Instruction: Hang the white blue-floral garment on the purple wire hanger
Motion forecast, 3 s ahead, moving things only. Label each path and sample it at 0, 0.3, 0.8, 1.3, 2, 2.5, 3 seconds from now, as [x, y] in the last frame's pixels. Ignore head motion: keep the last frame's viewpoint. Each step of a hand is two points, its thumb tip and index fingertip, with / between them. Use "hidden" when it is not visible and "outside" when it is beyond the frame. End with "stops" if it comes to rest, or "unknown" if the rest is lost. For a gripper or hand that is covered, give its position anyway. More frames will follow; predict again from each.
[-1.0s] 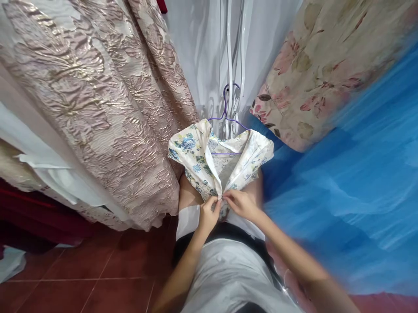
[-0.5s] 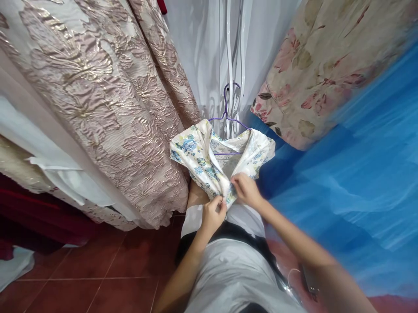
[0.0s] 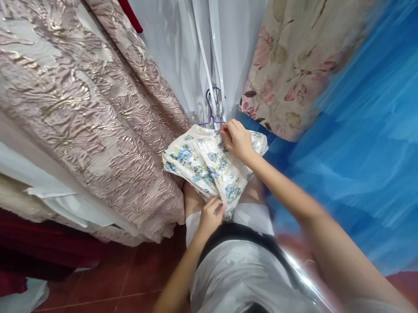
white blue-floral garment: [214, 167] [219, 168] [213, 160] [227, 171] [248, 179] [216, 167] [220, 167]
left hand: [223, 204]/[223, 208] [213, 142]/[214, 136] [172, 121]/[175, 127] [197, 164]/[200, 169] [214, 187]/[207, 192] [169, 149]/[173, 149] [177, 140]/[178, 136]
right hand: [223, 131]/[222, 133] [225, 135]/[223, 138] [219, 159]/[216, 160] [227, 187]/[226, 188] [273, 145]/[273, 144] [235, 140]/[235, 142] [235, 142]/[234, 142]

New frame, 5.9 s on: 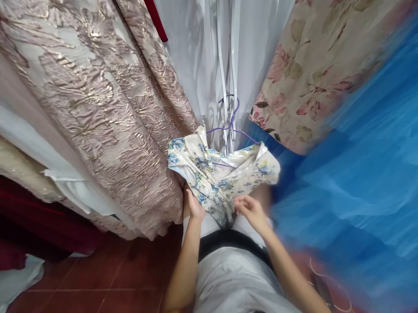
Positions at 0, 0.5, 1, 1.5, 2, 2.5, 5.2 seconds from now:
left hand: [205, 186]/[206, 179] [202, 201]/[196, 195] [227, 208]/[230, 207] [227, 212]/[230, 211] [228, 211]/[226, 208] [223, 205]/[221, 203] unknown
right hand: [233, 203]/[232, 203] [222, 199]/[225, 198] [230, 206]/[230, 199] [228, 209]/[228, 207] [225, 203]/[223, 201] [221, 198]/[217, 197] unknown

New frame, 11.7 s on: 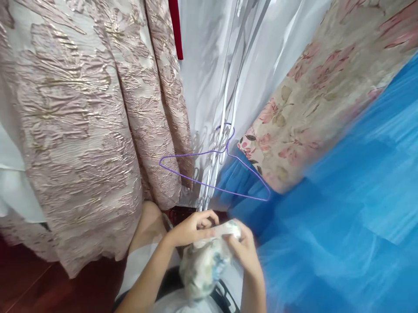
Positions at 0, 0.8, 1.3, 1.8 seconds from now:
white blue-floral garment: [208, 259] [246, 242] [235, 215] [217, 209]
left hand: [218, 236]/[217, 230] [219, 241]/[214, 248] [214, 208]/[206, 218] [170, 193]/[172, 191]
right hand: [224, 234]/[228, 238] [277, 209]/[279, 212] [253, 168]/[253, 168] [247, 172]/[247, 171]

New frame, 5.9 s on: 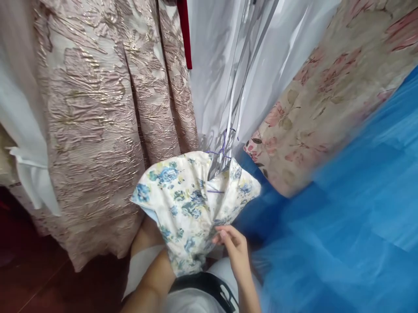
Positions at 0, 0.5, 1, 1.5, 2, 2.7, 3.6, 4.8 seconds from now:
white blue-floral garment: [193, 204] [195, 204] [199, 204] [201, 196] [199, 197] [202, 199] [205, 194] [208, 191]
right hand: [221, 231]/[215, 232] [206, 220]/[208, 226] [217, 226]/[216, 231] [218, 231]/[218, 240] [210, 238]/[212, 236] [211, 235]/[215, 242] [214, 205]/[211, 214] [203, 214]/[203, 219]

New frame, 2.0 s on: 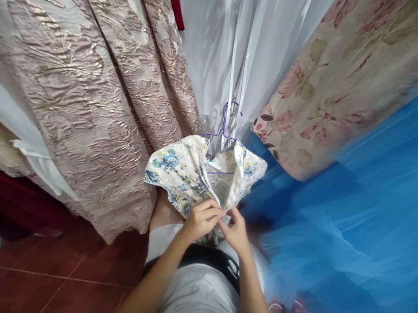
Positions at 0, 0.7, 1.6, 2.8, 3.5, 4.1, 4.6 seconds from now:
white blue-floral garment: [205, 181] [207, 183] [209, 178] [213, 175] [218, 194] [216, 232] [234, 235]
left hand: [223, 213]/[227, 214] [226, 140]/[224, 144] [224, 152]/[225, 154] [168, 125]/[165, 128] [185, 188]/[182, 194] [219, 224]/[222, 209] [210, 214]/[199, 217]
right hand: [218, 218]/[220, 217] [218, 216]/[224, 222] [220, 188]/[218, 197] [210, 196]/[211, 201] [209, 215]/[209, 219] [218, 215]/[223, 228] [264, 213]/[263, 228]

